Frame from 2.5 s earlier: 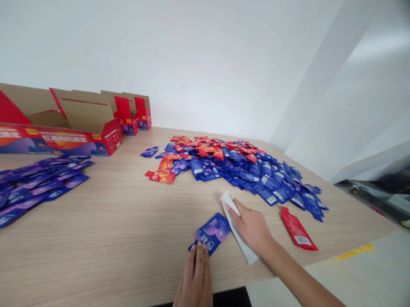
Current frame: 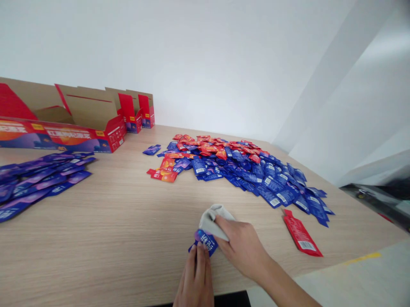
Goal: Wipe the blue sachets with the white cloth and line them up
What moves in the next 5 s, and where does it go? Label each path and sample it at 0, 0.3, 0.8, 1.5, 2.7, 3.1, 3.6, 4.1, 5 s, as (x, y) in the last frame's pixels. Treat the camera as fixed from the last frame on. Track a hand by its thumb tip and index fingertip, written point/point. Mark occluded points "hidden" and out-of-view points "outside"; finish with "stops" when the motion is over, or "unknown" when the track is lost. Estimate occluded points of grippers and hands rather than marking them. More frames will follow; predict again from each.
white cloth: (215, 222) (230, 219) (217, 219) (244, 222) (233, 249) (220, 243) (225, 231) (234, 219) (210, 224)
blue sachet: (207, 239) (210, 235) (207, 237) (209, 234) (211, 239) (206, 238) (210, 235) (213, 233) (206, 234)
left hand: (199, 275)/(206, 249) (198, 275)/(205, 250) (198, 276)/(205, 250) (195, 275)/(204, 249) (198, 261)/(208, 236) (199, 267)/(205, 242) (204, 270)/(202, 244) (203, 269)/(202, 244) (201, 269)/(202, 244)
right hand: (218, 226)/(214, 217) (223, 219)/(219, 211) (220, 225)/(215, 215) (241, 205)/(239, 202) (221, 225)/(217, 230) (219, 234)/(216, 224) (228, 229)/(225, 217) (232, 220)/(232, 212) (213, 231)/(209, 219)

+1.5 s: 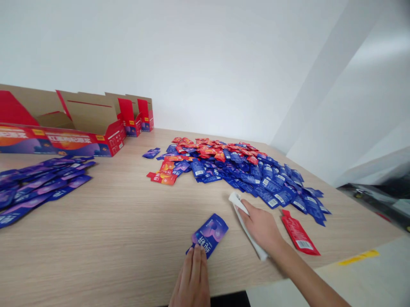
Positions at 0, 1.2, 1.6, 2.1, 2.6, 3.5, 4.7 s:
white cloth: (244, 223) (233, 250) (220, 245) (225, 232) (233, 221) (210, 226) (237, 232)
left hand: (196, 276)/(204, 251) (198, 262)/(209, 238) (199, 269)/(205, 244) (204, 272)/(203, 245) (204, 270)/(202, 245) (201, 271)/(202, 246) (200, 268)/(204, 242)
right hand: (241, 207)/(239, 203) (221, 226)/(217, 231) (219, 235)/(216, 225) (228, 230)/(225, 219) (232, 222)/(232, 214) (213, 232)/(209, 221) (234, 215)/(233, 209)

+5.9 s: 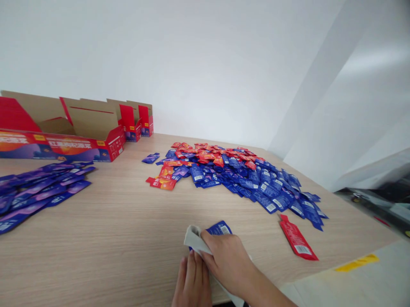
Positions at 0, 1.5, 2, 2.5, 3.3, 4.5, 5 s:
white cloth: (201, 245) (230, 236) (241, 231) (234, 235) (244, 239) hidden hidden
blue sachet: (217, 232) (212, 240) (215, 238) (213, 239) (213, 239) (22, 202) hidden
left hand: (201, 278)/(203, 255) (201, 278)/(205, 253) (204, 280)/(206, 253) (204, 279)/(206, 254) (203, 274)/(204, 252) (17, 195)/(13, 200) unknown
right hand: (205, 242)/(202, 232) (226, 222)/(224, 215) (233, 215)/(233, 213) (227, 217)/(226, 215) (239, 217)/(237, 215) unknown

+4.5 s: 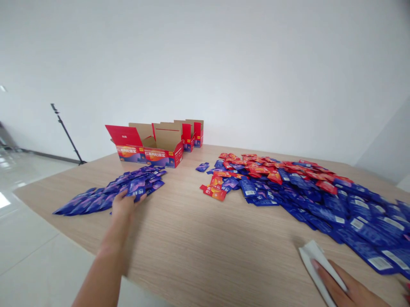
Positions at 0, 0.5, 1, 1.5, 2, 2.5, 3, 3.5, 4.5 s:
white cloth: hidden hidden (319, 272) outside outside outside outside (343, 282) (339, 275)
blue sachet: hidden hidden hidden outside outside outside (258, 263) (270, 283) (264, 285)

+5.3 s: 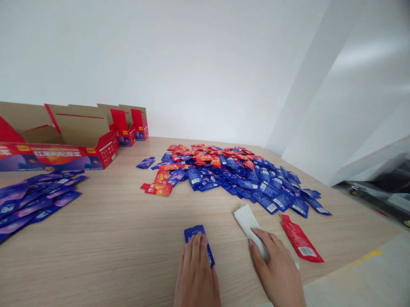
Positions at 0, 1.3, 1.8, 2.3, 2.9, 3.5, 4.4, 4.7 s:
white cloth: (252, 229) (194, 239) (226, 220) (228, 221) (228, 219) (224, 223) (225, 222) (191, 247)
blue sachet: (199, 244) (201, 256) (202, 249) stops
left hand: (206, 265)/(206, 239) (176, 295)/(191, 262) (193, 290)/(192, 260) (200, 288)/(191, 260) (201, 288)/(192, 260) (200, 295)/(193, 262) (200, 293)/(193, 261) (200, 295)/(194, 265)
right hand: (253, 242)/(252, 231) (211, 255)/(195, 241) (239, 231)/(227, 217) (243, 232)/(228, 217) (243, 230)/(228, 215) (239, 234)/(223, 220) (237, 234)/(219, 222) (212, 261)/(191, 248)

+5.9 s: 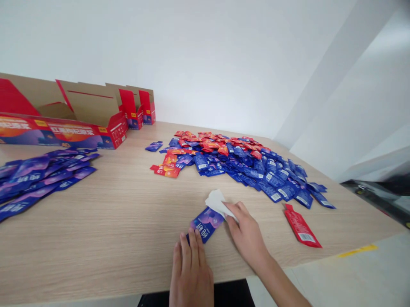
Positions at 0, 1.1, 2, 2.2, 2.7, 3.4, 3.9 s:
white cloth: (220, 205) (220, 204) (218, 207) (203, 218) (201, 219) (202, 220) (213, 211)
left hand: (205, 261)/(199, 235) (204, 262)/(202, 236) (205, 262)/(203, 236) (204, 263)/(203, 237) (206, 262)/(202, 237) (199, 253)/(208, 229) (200, 260)/(205, 230)
right hand: (229, 216)/(219, 204) (228, 217)/(217, 206) (224, 217)/(216, 205) (215, 227)/(203, 216) (210, 231)/(198, 219) (212, 232)/(204, 214) (220, 225)/(212, 211)

